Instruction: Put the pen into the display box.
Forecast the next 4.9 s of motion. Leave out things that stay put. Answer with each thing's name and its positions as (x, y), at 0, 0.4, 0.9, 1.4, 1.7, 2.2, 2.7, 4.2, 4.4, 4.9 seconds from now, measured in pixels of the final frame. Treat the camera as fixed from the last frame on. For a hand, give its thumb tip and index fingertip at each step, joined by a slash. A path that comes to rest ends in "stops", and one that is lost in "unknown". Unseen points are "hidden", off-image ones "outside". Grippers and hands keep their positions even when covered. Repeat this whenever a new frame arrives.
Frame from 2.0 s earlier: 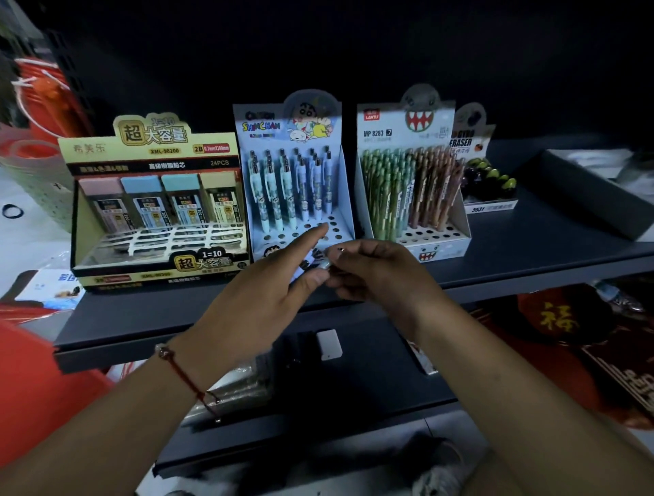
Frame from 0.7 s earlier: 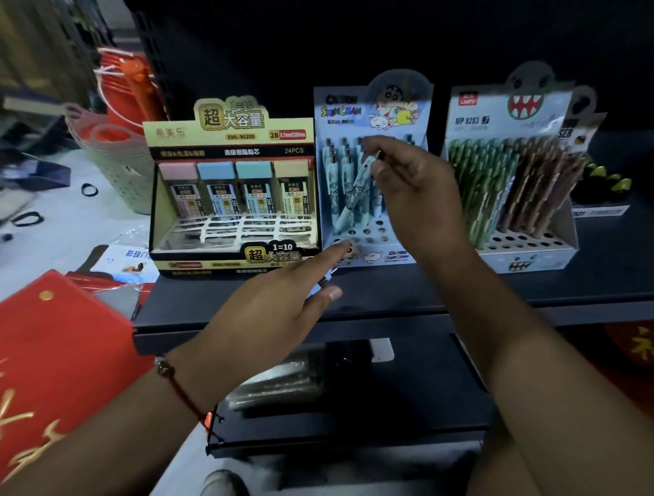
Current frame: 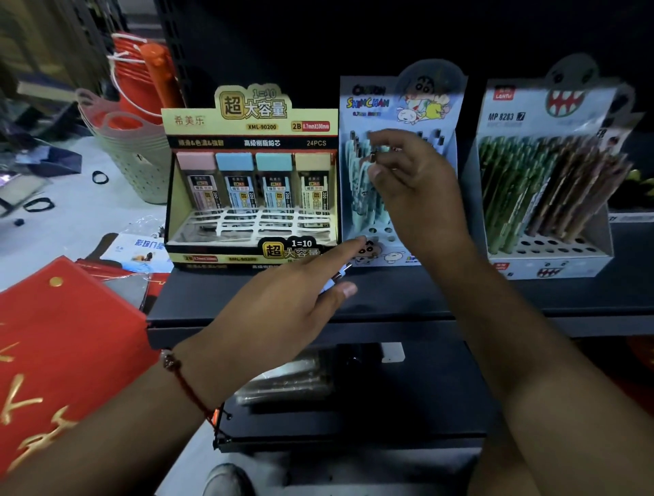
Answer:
light blue cartoon pen: hidden hidden hidden (343, 279) (369, 289) (421, 279) (448, 247) (437, 182) stops
light blue cartoon pen: (333, 278) (330, 277) (333, 279) (354, 286) (365, 290) (387, 297) (384, 273) (371, 279) (370, 276) (365, 276)
left hand: (353, 283)/(365, 225) (350, 283)/(362, 223) (351, 283)/(365, 223) (362, 288)/(366, 212) (386, 299)/(401, 230) (412, 300)/(420, 246) (404, 282)/(412, 231) (395, 287)/(398, 229) (388, 287)/(395, 227) (382, 284)/(388, 223)
right hand: (376, 167)/(369, 144) (362, 172)/(355, 150) (365, 188)/(371, 154) (355, 273)/(344, 274) (384, 288)/(375, 288) (451, 252)/(452, 254) (486, 214)/(482, 212) (457, 154)/(452, 139) (456, 160)/(450, 149) (439, 178)/(452, 137)

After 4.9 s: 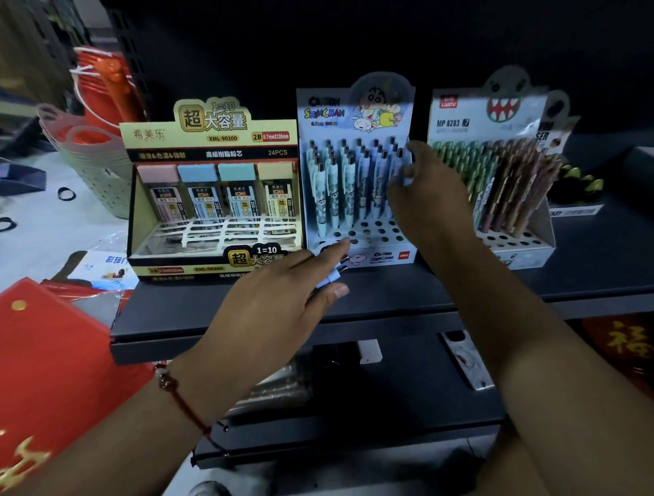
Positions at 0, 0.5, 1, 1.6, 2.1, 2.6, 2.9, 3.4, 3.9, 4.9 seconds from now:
light blue cartoon pen: hidden (353, 263) (379, 276) (396, 268) (428, 242) (435, 192) (403, 189) (396, 184) (376, 195) (371, 192)
light blue cartoon pen: (329, 276) hidden hidden hidden (395, 283) (386, 283) (372, 277) (352, 269) (333, 261) (361, 263)
left hand: (345, 283)/(349, 225) (359, 281)/(363, 222) (393, 296)/(398, 229) (376, 285)/(383, 228) (369, 276)/(380, 226) (367, 277)/(378, 251) (358, 274)/(370, 248) (345, 269)/(357, 242) (341, 261)/(354, 237) (351, 269)/(361, 234)
right hand: (400, 180)/(410, 141) (377, 245)/(362, 248) (387, 281)/(374, 270) (410, 245)/(408, 250) (463, 200)/(467, 208) (455, 167)/(471, 173) (413, 171)/(427, 168) (399, 156)/(410, 150) (376, 171)/(385, 161) (351, 262)/(360, 270)

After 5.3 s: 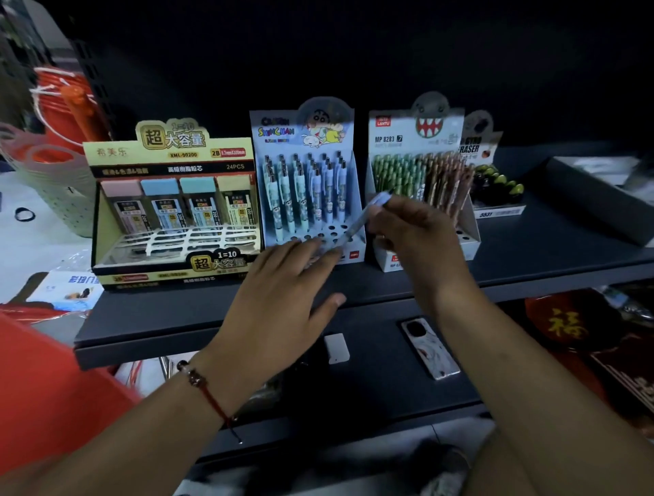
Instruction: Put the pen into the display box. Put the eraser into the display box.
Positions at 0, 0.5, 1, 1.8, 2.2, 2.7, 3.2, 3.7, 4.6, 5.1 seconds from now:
light blue cartoon pen: (355, 226) (347, 204) (324, 203) (301, 199) stops
light blue cartoon pen: hidden hidden hidden hidden outside outside outside outside (334, 182) (345, 195)
left hand: (339, 293)/(331, 248) (337, 306)/(325, 246) (321, 300)/(312, 243) (489, 318)/(478, 262) outside outside outside outside (307, 320)/(306, 274) (303, 305)/(299, 262)
right hand: (372, 210)/(364, 211) (360, 191)/(353, 198) (340, 190)/(344, 210) (528, 316)/(527, 284) outside outside outside outside (328, 207)/(342, 209) (349, 206)/(356, 217)

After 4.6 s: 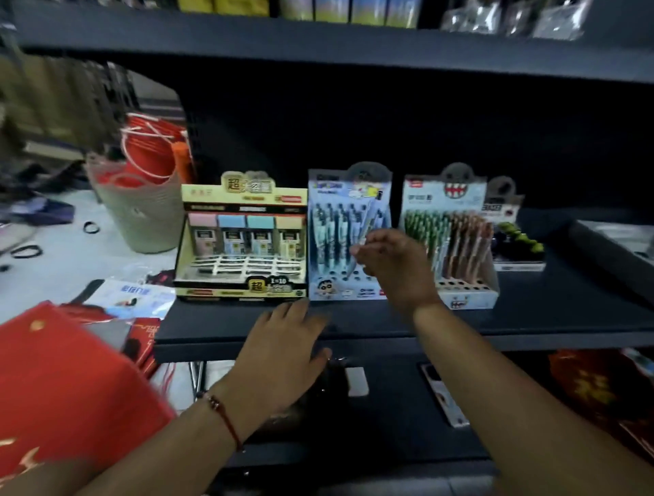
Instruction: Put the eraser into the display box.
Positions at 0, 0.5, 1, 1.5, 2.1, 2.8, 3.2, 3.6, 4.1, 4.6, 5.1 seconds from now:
light blue cartoon pen: (362, 235) (381, 243) (370, 244) (387, 244) stops
pink-capped pencil lead case: outside outside outside outside outside outside outside outside outside (288, 272) (275, 291)
pink-capped pencil lead case: hidden hidden hidden hidden hidden hidden outside outside (564, 448) (188, 366) (202, 315)
left hand: (332, 340)/(333, 303) (328, 329)/(327, 293) (334, 328)/(334, 293) (534, 415)/(532, 369) outside outside outside outside (572, 488)/(586, 424) (200, 416)/(213, 361) (210, 319)/(219, 282)
right hand: (355, 251)/(366, 253) (370, 250)/(376, 259) (363, 261)/(373, 260) (569, 440)/(570, 414) outside outside outside outside (623, 429)/(609, 412) (291, 251)/(275, 207) (297, 276)/(293, 251)

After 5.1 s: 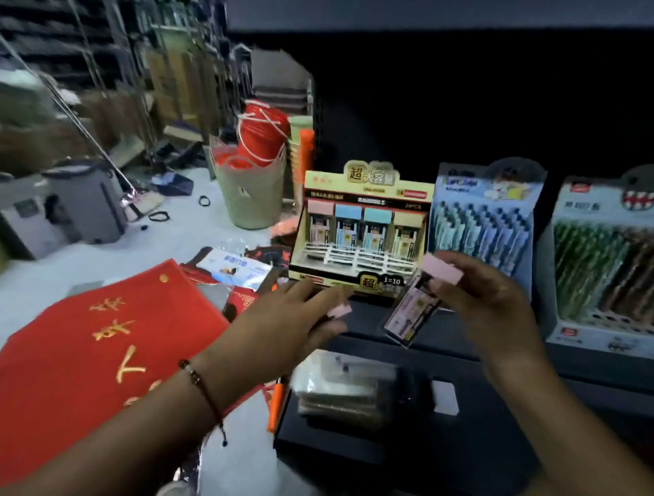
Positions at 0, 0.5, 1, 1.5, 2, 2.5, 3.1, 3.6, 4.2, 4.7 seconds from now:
pink-capped pencil lead case: (419, 301) (340, 211) (313, 216) (307, 228) stops
pink-capped pencil lead case: (335, 310) (300, 284) (298, 276) (308, 274) (307, 278) (306, 281) (285, 271) (302, 282) (349, 238) (322, 225)
pink-capped pencil lead case: hidden hidden hidden hidden hidden hidden hidden (285, 260) (304, 268) (289, 278)
left hand: (344, 316)/(351, 279) (306, 289)/(316, 256) (304, 286)/(312, 259) (313, 284)/(319, 258) (313, 289)/(320, 262) (311, 290)/(319, 263) (294, 277)/(302, 253) (299, 247)/(315, 256) (312, 268)/(316, 247) (298, 281)/(300, 259)
right hand: (431, 284)/(433, 258) (351, 196)/(341, 171) (319, 208)/(311, 185) (310, 218)/(300, 197) (311, 214)/(301, 194) (316, 212)/(312, 197) (319, 234)/(318, 201) (316, 264)/(313, 253) (361, 221)/(358, 195) (334, 212)/(331, 187)

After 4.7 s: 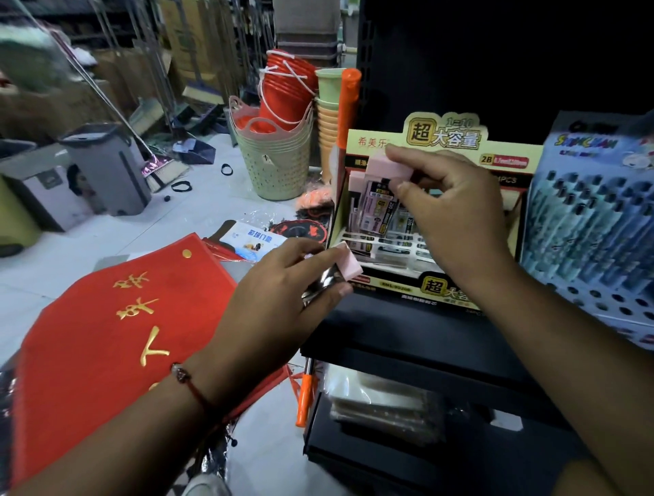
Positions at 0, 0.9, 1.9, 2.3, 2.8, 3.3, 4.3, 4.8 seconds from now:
pink-capped pencil lead case: (379, 199) (352, 217) (357, 214) (357, 214) (357, 214) hidden hidden hidden
pink-capped pencil lead case: (329, 276) (317, 282) (369, 287) (422, 301) (419, 216) (366, 223) (336, 229) (336, 229)
left hand: (343, 283)/(342, 247) (333, 294)/(332, 256) (367, 271)/(371, 252) (376, 292)/(380, 256) (392, 331)/(371, 263) (373, 324)/(349, 252) (342, 324)/(322, 253) (412, 342)/(392, 280)
right hand: (398, 181)/(395, 141) (367, 203)/(356, 173) (378, 272)/(366, 242) (417, 247)/(422, 232) (436, 190)/(429, 164) (384, 194)/(371, 172) (350, 241)/(344, 190) (454, 327)/(450, 261)

